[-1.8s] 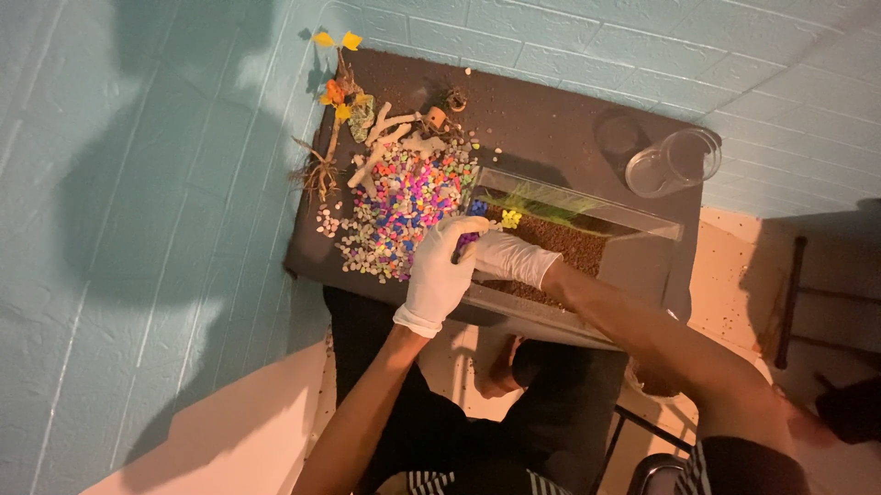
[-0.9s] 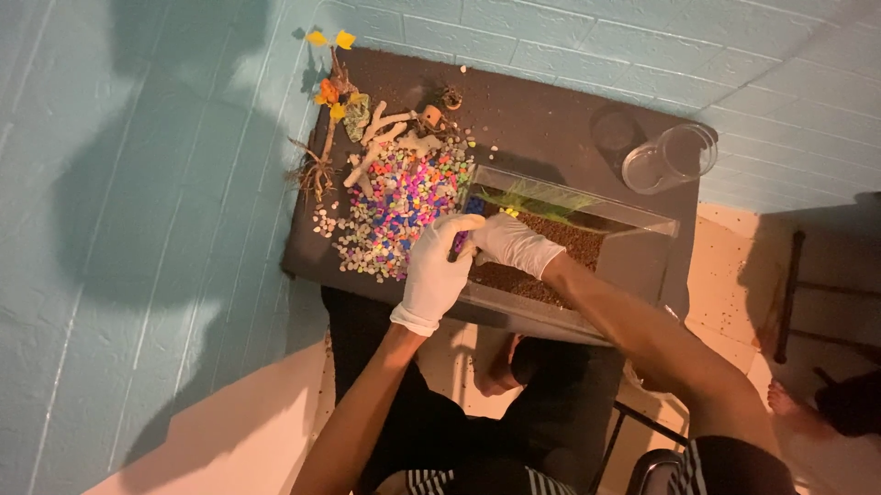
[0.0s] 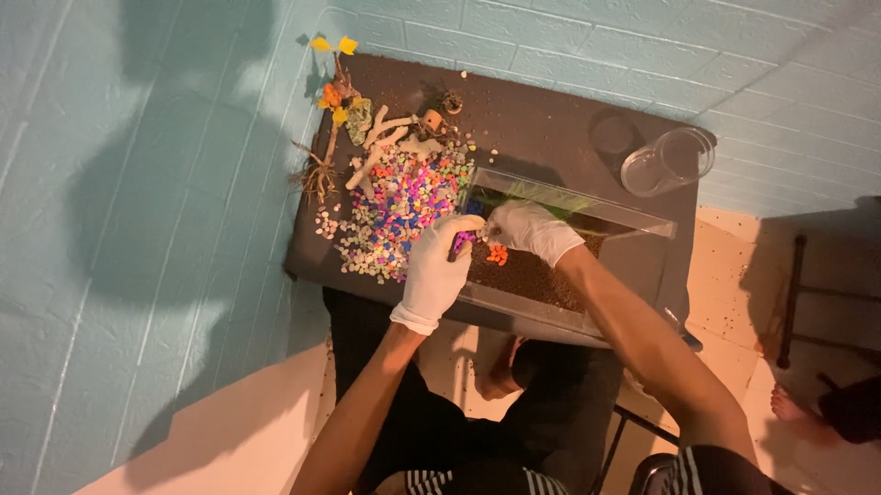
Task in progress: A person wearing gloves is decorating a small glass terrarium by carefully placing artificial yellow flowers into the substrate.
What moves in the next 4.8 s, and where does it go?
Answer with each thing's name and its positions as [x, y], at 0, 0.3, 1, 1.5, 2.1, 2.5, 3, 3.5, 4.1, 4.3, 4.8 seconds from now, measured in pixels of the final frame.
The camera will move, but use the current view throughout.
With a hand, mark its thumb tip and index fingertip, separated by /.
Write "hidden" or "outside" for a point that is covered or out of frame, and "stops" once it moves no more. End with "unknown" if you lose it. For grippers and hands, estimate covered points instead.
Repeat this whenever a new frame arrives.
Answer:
left hand: [467, 243]/[475, 223] [468, 243]/[475, 223] [465, 243]/[475, 224] [466, 235]/[470, 220] [373, 221]/[370, 206] [373, 219]/[374, 211] [370, 218]/[373, 206] [373, 224]/[373, 214] [359, 220]/[361, 210] [370, 227]/[370, 214] [355, 217]/[358, 210]
right hand: [494, 243]/[489, 234] [502, 254]/[498, 248] [497, 252]/[489, 248] [502, 250]/[494, 237] [595, 217]/[593, 200] stops

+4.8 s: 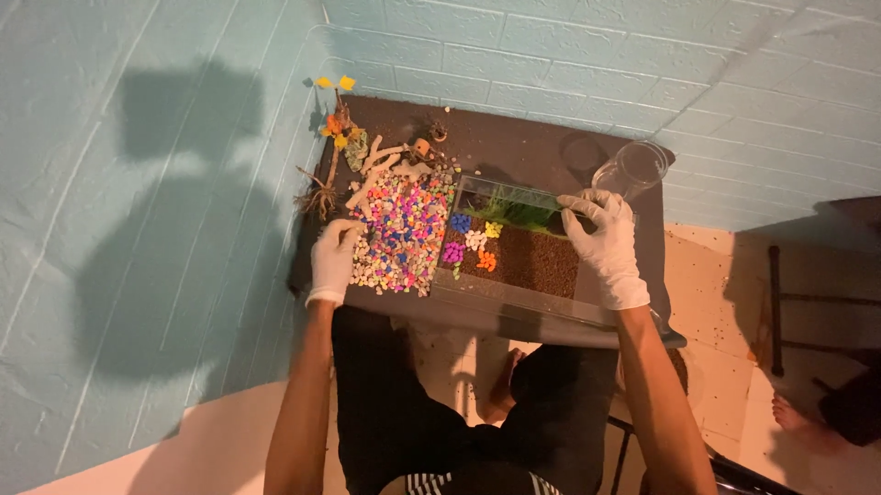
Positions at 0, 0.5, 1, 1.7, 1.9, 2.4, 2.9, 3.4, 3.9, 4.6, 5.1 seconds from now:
small green pebble: [363, 227] [485, 274] [483, 275] hidden hidden hidden hidden hidden [470, 277] stops
left hand: [355, 231]/[357, 225] [473, 283]/[476, 271] [479, 277]/[473, 264] [459, 253]/[461, 239] [460, 252]/[461, 239] [462, 251]/[464, 240] [462, 251]/[465, 241] [460, 254]/[464, 240] [356, 258]/[356, 242] [354, 263]/[352, 259] [334, 259]/[340, 267]
right hand: [565, 215]/[562, 201] [498, 290]/[492, 275] [489, 275]/[482, 268] [493, 269]/[485, 263] [486, 273]/[482, 266] [495, 275]/[475, 275] [494, 279]/[478, 275] [487, 278]/[472, 274] [486, 262]/[478, 259] [484, 259]/[481, 250] [488, 256]/[482, 246]

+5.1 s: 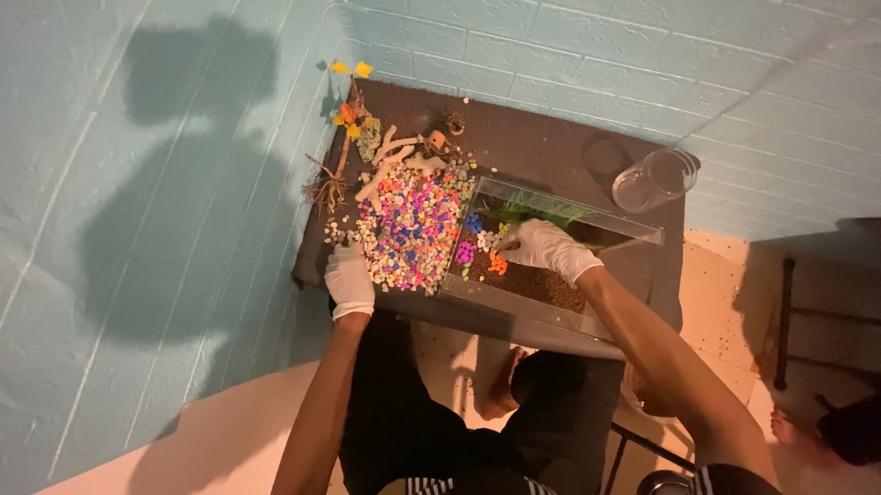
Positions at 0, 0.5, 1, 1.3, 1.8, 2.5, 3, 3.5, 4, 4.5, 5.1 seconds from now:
left hand: [343, 250]/[348, 260] [359, 252]/[360, 255] [460, 258]/[458, 247] [468, 259]/[464, 253] [461, 252]/[455, 236] [461, 252]/[457, 236] [453, 249]/[452, 237] [360, 241]/[359, 233] [372, 240]/[368, 237] [365, 244]/[366, 235] [374, 236]/[369, 233]
right hand: [502, 259]/[496, 247] [508, 255]/[504, 245] [470, 263]/[464, 250] [477, 267]/[473, 252] [490, 264]/[482, 253] [485, 270]/[482, 261] [499, 258]/[501, 251] [508, 244]/[513, 237] stops

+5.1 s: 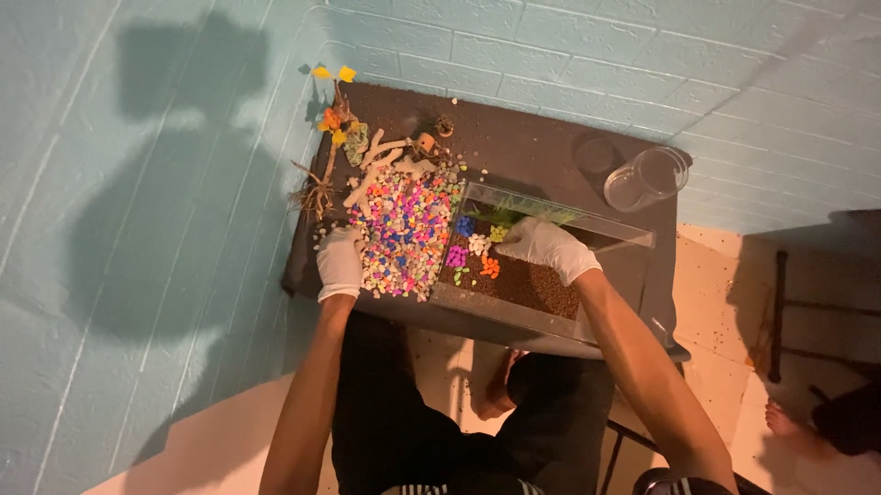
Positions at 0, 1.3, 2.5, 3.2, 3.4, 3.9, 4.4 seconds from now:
small green pebble: hidden [476, 248] hidden [459, 273] stops
left hand: [364, 242]/[359, 239] [474, 254]/[467, 244] [448, 241]/[455, 235] [433, 246]/[444, 238] [370, 271]/[371, 257] [371, 286]/[374, 274] [375, 283]/[374, 279]
right hand: [498, 249]/[506, 241] [484, 253]/[473, 249] [467, 279]/[456, 275] [507, 251]/[508, 244] stops

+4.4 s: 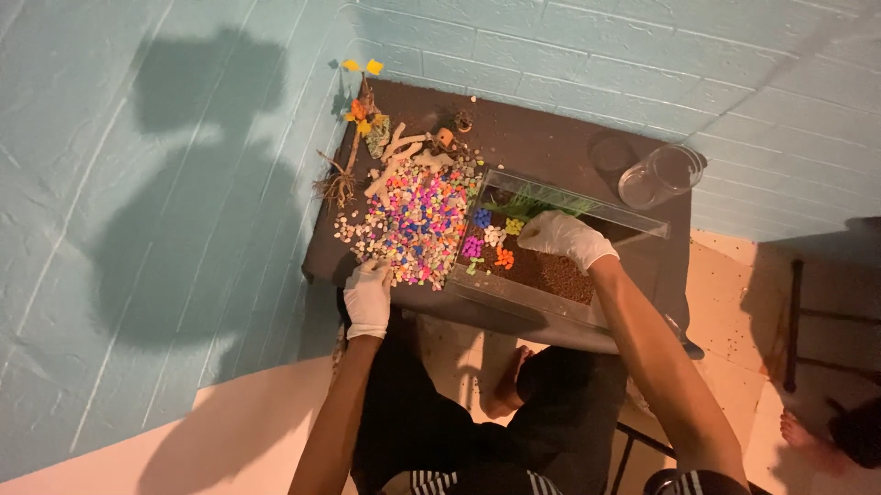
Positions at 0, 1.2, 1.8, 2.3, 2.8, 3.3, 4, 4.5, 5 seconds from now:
left hand: [392, 271]/[391, 267] [392, 261]/[385, 260] [481, 248]/[476, 240] [483, 251]/[484, 231] stops
right hand: [521, 244]/[522, 236] [516, 247]/[517, 240] [506, 242]/[492, 254] [494, 252]/[488, 259] [496, 262]/[499, 259] [496, 264]/[498, 259] [495, 264]/[494, 257] [495, 263]/[493, 255] [501, 260]/[505, 255]

